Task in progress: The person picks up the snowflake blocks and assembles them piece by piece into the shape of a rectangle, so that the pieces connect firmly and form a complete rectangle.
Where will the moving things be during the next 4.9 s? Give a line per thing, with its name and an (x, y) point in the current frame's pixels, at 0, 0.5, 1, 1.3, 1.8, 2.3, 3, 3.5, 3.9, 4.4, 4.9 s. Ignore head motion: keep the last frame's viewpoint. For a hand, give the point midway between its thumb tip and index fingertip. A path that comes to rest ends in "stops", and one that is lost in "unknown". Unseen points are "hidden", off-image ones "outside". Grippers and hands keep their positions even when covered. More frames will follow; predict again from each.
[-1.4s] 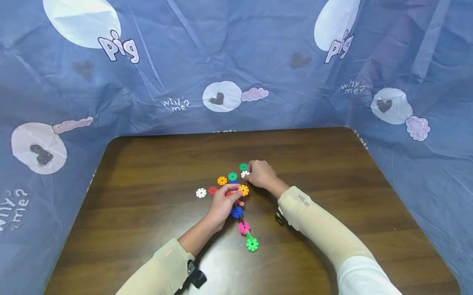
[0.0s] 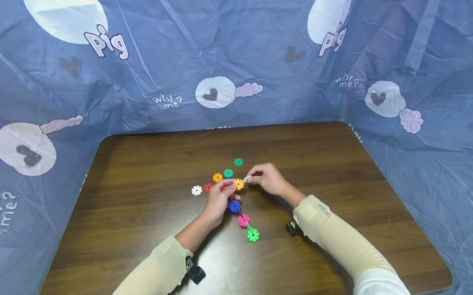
multicolored snowflake block chain: (236, 208) (237, 208) (238, 208) (239, 207) (242, 212) (241, 211) (242, 212) (243, 212) (244, 214) (244, 216) (243, 228)
white snowflake block: (246, 179) (248, 179) (248, 180) (248, 180) (245, 183) (245, 182) (246, 182) (247, 184) (245, 184) (244, 186) (230, 199)
brown snowflake block: (252, 168) (252, 168) (252, 168) (252, 168) (252, 168) (254, 170) (252, 178) (252, 178) (249, 179) (247, 181) (232, 189)
left hand: (234, 181) (235, 181) (236, 182) (237, 181) (239, 186) (238, 185) (239, 185) (240, 186) (241, 188) (240, 190) (233, 187)
right hand: (244, 178) (246, 178) (244, 179) (244, 178) (249, 165) (249, 170) (250, 173) (249, 173) (247, 175) (243, 177) (233, 178)

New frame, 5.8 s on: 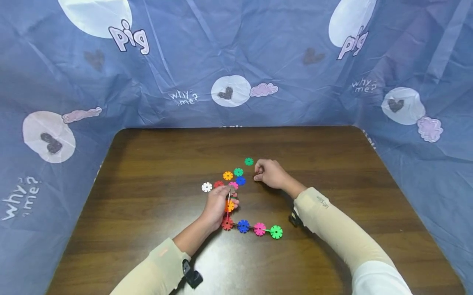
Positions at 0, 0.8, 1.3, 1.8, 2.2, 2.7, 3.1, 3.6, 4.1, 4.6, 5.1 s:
dark brown snowflake block: (256, 174) (238, 190) (237, 191) (235, 190) (238, 189) hidden hidden hidden hidden hidden hidden
blue snowflake block: (241, 181) (241, 181) (241, 181) (241, 181) (241, 181) (240, 181) (247, 184) (247, 187) (245, 190) stops
right hand: (252, 174) (238, 187) (237, 190) (236, 190) (237, 189) (237, 179) (245, 181) (245, 183) (243, 185) stops

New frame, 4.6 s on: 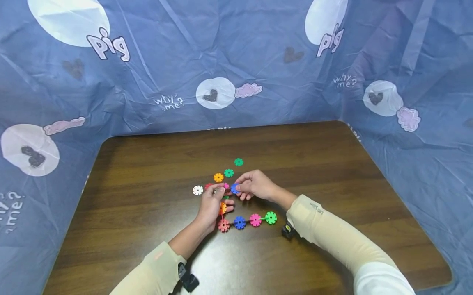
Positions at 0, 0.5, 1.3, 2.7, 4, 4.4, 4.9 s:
teal green snowflake block: (229, 173) (229, 173) (228, 173) (242, 188) (240, 192) stops
teal green snowflake block: (239, 162) (239, 162) (239, 162) (239, 162) (239, 162) (238, 163) (244, 170)
right hand: (234, 185) (232, 186) (227, 169) (239, 188) (236, 190) (241, 164) (241, 169)

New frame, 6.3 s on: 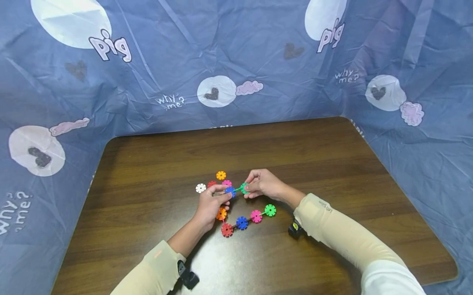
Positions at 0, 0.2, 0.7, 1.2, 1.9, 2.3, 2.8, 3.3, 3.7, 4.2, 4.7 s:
pink snowflake block: (227, 184) (227, 184) (227, 184) (227, 184) (241, 180) (248, 184) stops
right hand: (242, 185) (243, 185) (241, 186) (236, 172) (240, 177) (247, 183) (246, 185) stops

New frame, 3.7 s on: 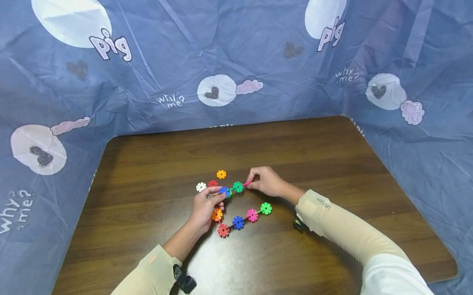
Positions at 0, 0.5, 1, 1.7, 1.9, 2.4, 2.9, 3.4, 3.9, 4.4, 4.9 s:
multicolored snowflake block chain: (238, 221) (238, 221) (238, 221) (251, 216) (253, 212) stops
white snowflake block: hidden hidden hidden (224, 208) (227, 217) (242, 233) (243, 232) (242, 233) (246, 232) stops
blue snowflake block: (224, 193) (224, 192) (225, 193) (230, 190) (227, 199) (231, 218) (230, 220) (229, 220) (234, 218) stops
teal green snowflake block: (231, 189) (231, 189) (232, 190) (234, 184) (229, 192) (228, 210) (227, 212) (227, 212) (232, 210) stops
teal green snowflake block: (238, 187) (238, 187) (238, 188) (239, 178) (232, 185) (226, 201) (226, 203) (226, 206) (230, 203) stops
pink snowflake block: (248, 184) (247, 184) (247, 186) (245, 173) (237, 177) (224, 193) (222, 197) (222, 195) (228, 193) stops
light green snowflake block: (228, 194) (228, 194) (228, 194) (228, 194) (228, 194) (228, 194) (228, 194) (226, 183) (226, 182) (228, 186) (226, 188)
left hand: (224, 189) (224, 190) (225, 191) (228, 192) (229, 199) (229, 202) (226, 202) (226, 195) (232, 192) stops
right hand: (245, 184) (243, 185) (243, 185) (240, 173) (234, 175) (221, 188) (223, 180) (224, 181) (224, 178) (223, 181) (222, 185)

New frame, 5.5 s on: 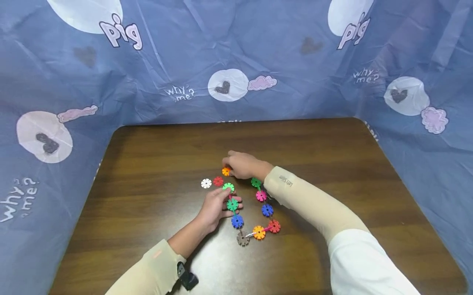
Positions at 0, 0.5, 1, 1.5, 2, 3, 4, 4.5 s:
white snowflake block: (251, 235) (249, 233) (251, 233) (255, 234) (257, 233) stops
brown snowflake block: (243, 239) (241, 236) (244, 237) (248, 238) (250, 237) (253, 240) stops
orange snowflake block: (226, 171) (237, 178) (237, 183) (241, 186) (241, 185) (238, 189) stops
red snowflake block: (218, 181) (218, 181) (218, 181) (218, 181) (218, 181) (218, 181) (232, 176) (246, 178)
right hand: (226, 170) (233, 179) (236, 183) (238, 186) (239, 185) (228, 172) (232, 175) (242, 173)

